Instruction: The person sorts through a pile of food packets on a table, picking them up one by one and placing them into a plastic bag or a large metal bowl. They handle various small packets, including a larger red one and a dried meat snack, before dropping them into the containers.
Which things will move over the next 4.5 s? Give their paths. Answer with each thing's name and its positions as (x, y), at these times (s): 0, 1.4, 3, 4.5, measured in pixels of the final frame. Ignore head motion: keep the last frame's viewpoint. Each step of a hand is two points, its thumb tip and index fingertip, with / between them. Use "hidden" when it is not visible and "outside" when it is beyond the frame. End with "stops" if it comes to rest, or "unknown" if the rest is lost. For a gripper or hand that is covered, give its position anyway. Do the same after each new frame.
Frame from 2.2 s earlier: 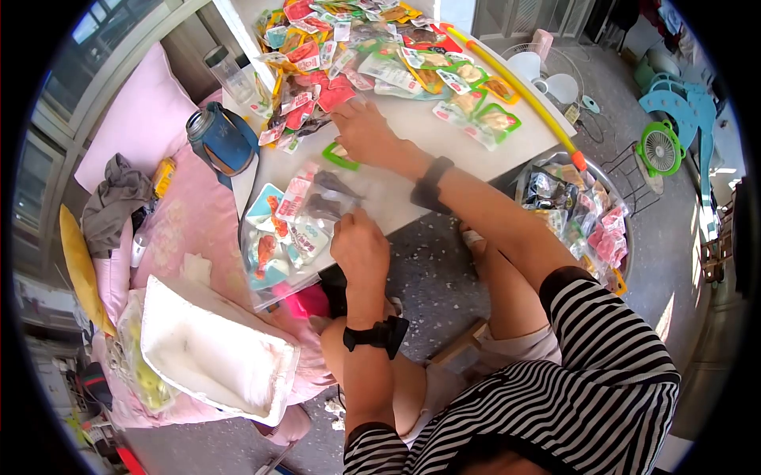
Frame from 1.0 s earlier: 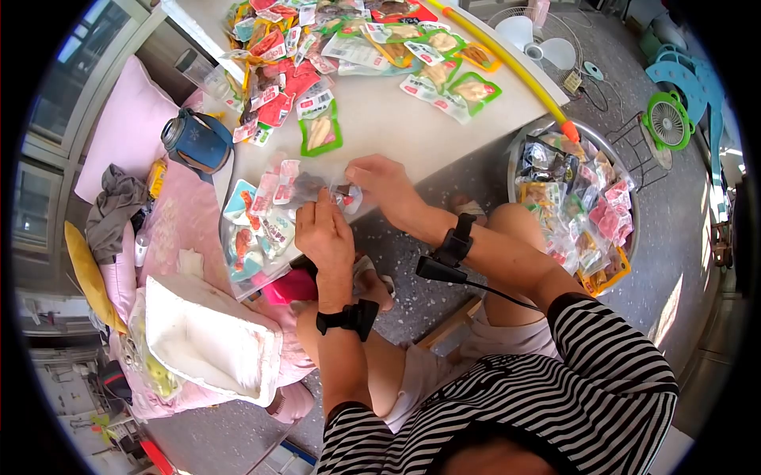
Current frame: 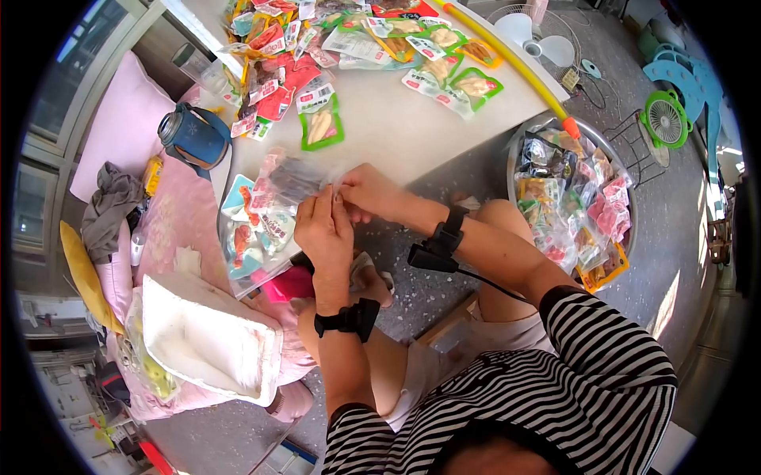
clear plastic bag with dark meat snacks: (297, 182) (337, 169) (546, 178) (540, 177)
left hand: (333, 200)/(331, 186) (326, 208)/(331, 194) (444, 280)/(442, 255) (234, 356)/(229, 352)
right hand: (339, 190)/(342, 204) (387, 196)/(370, 138) (538, 213)/(537, 215) (550, 181)/(548, 174)

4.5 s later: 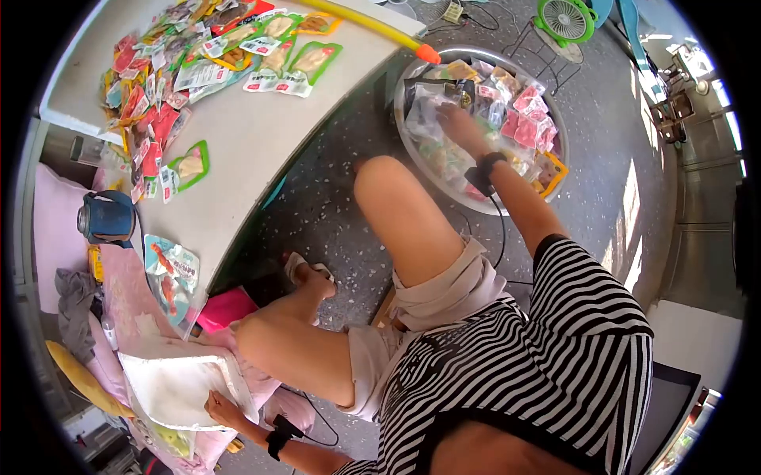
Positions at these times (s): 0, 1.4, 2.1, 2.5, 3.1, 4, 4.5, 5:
clear plastic bag with dark meat snacks: (428, 116) hidden (404, 102) stops
clear plastic zip bag: hidden (192, 400) (225, 213) (231, 192) (226, 192) (156, 231) (165, 219) (173, 202)
green-edged snack packet: (185, 170) (185, 170) (185, 170) (185, 170) (185, 170) (182, 173) (197, 172) (237, 137)
left hand: (212, 393)/(209, 391) (190, 410)/(190, 409) (223, 204)/(212, 209) (241, 199)/(230, 203) (224, 212)/(217, 207) (167, 264)/(157, 263) (168, 250)/(163, 244) (198, 219)/(192, 210)
right hand: (435, 117)/(433, 110) (382, 114)/(379, 124) (209, 185)/(220, 193) (218, 189)/(232, 186) (209, 198)/(232, 191) (201, 210)/(189, 172) (205, 192)/(193, 160) (239, 161)/(240, 127)

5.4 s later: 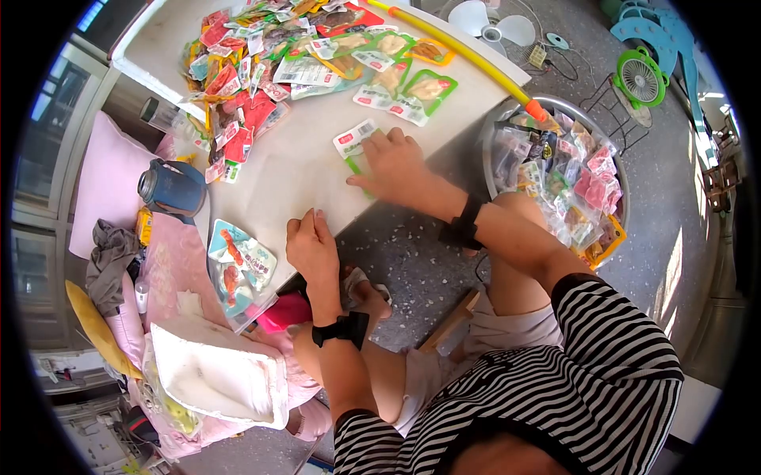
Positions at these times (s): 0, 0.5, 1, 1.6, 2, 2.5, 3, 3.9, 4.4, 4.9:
clear plastic zip bag: (291, 188) (282, 191) (288, 192) (303, 191) (292, 191) (290, 194) (293, 190) (306, 177) (302, 180) (297, 183)
green-edged snack packet: (361, 147) (364, 174) (385, 186) (343, 194) (343, 206) (311, 192) (296, 180) (298, 170) stops
green-edged snack packet: (423, 95) (423, 95) (423, 95) (423, 95) (423, 95) (423, 95) (423, 95) (425, 90) (379, 154) (388, 147)
left hand: (317, 214)/(315, 213) (316, 214)/(313, 213) (322, 217)/(316, 214) (332, 217)/(331, 200) (326, 220)/(323, 201) (324, 222)/(325, 200) (315, 225)/(310, 202) (320, 226)/(307, 209) (322, 225)/(308, 209) (322, 221)/(319, 216)
right hand: (361, 183)/(366, 146) (375, 172)/(364, 133) (389, 176)/(389, 174) (352, 185)/(348, 185) (355, 199)/(351, 196) (339, 201)/(339, 202) (337, 207)/(327, 203) (399, 136)/(411, 111) (395, 176)/(403, 141) (398, 142)/(400, 140)

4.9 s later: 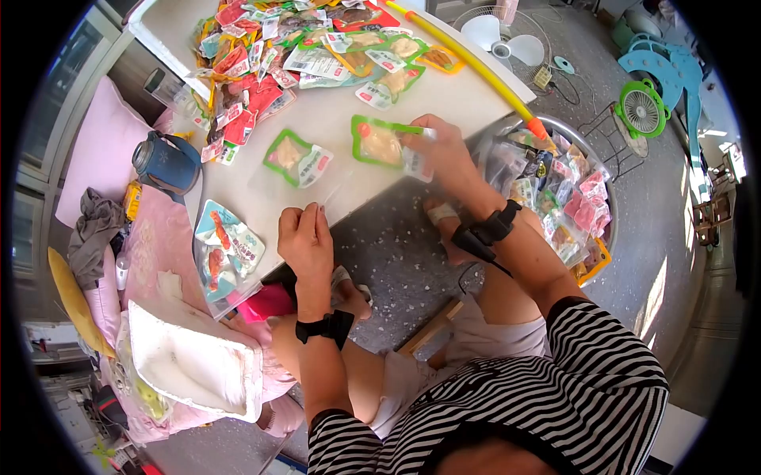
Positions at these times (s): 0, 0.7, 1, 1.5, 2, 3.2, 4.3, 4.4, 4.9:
clear plastic zip bag: (297, 170) (291, 173) (284, 179) (283, 180) (298, 176) (288, 176) stops
green-edged snack packet: (391, 146) (332, 187) (287, 191) (269, 186) (280, 183) (275, 187) hidden hidden hidden
green-edged snack packet: (390, 85) (390, 85) (390, 85) (390, 85) (393, 82) (382, 175) (304, 182) (298, 180) (287, 177)
right hand: (404, 141)/(406, 139) (353, 173)/(345, 169) (326, 194)/(317, 190) (306, 201)/(294, 200) (367, 125)/(377, 97) (401, 162)/(389, 153) (327, 194)/(322, 197) (322, 190)/(315, 191) (317, 192)/(311, 197)

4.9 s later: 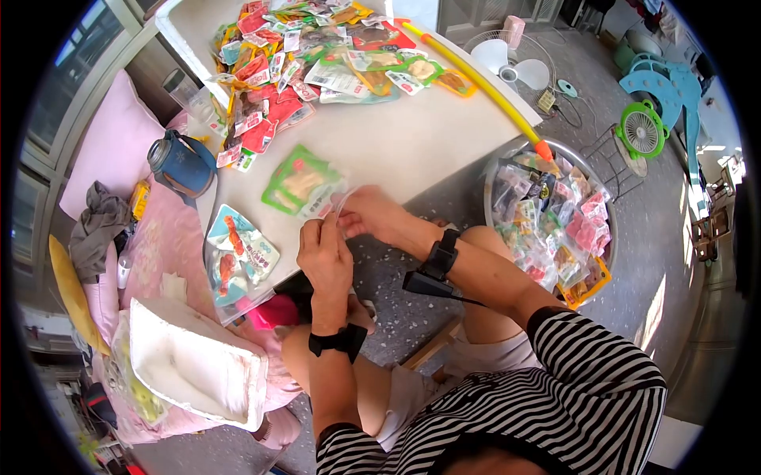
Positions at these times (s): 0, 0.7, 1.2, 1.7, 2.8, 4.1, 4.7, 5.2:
clear plastic zip bag: (307, 188) (319, 190) (329, 189) (351, 200) (560, 222) (553, 210) stops
green-edged snack packet: (306, 188) (325, 181) (351, 176) hidden hidden hidden hidden hidden
clear plastic zip bag: hidden hidden hidden hidden hidden hidden (190, 364) (229, 197)
left hand: (331, 228)/(332, 212) (343, 232)/(347, 215) (360, 231)/(357, 218) (352, 239)/(348, 233) (346, 239)/(346, 229) (187, 336)/(175, 329) (208, 379)/(208, 385) (261, 218)/(265, 228)
right hand: (337, 204)/(330, 208) (388, 169)/(387, 175) (377, 171)/(378, 169) (367, 239)/(372, 225) (556, 250)/(562, 253) (352, 181)/(349, 187) (358, 181)/(357, 188) (351, 183)/(347, 196)

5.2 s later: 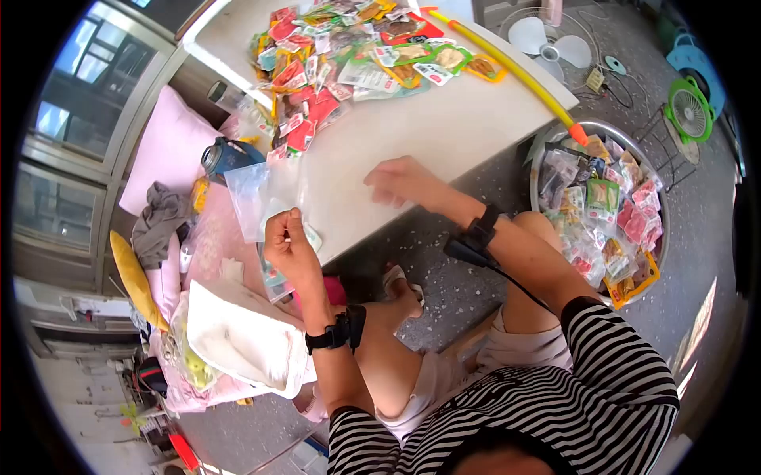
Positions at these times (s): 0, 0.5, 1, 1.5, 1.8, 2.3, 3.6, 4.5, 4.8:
clear plastic zip bag: (266, 196) (374, 190) (353, 185) (356, 173) (352, 159) (355, 161) (337, 173) (334, 181) (338, 185)
green-edged snack packet: (442, 63) (442, 63) (442, 63) (442, 63) (442, 63) (445, 61) (396, 177) (388, 176) (372, 191)
left hand: (294, 213)/(298, 220) (382, 204)/(371, 203) (356, 198)/(355, 205) (374, 204)/(371, 204) (364, 214)/(366, 198) (366, 209)/(366, 196) (360, 202)/(360, 194) (365, 207)/(363, 192) (370, 211)/(367, 193)
right hand: (374, 178)/(373, 189) (375, 179)/(380, 186) (372, 185)/(381, 192) (389, 179)/(391, 163) (398, 178)/(399, 166) (428, 100)/(440, 87) (411, 156)/(406, 161) (402, 168)/(395, 171) (394, 184)/(396, 195)

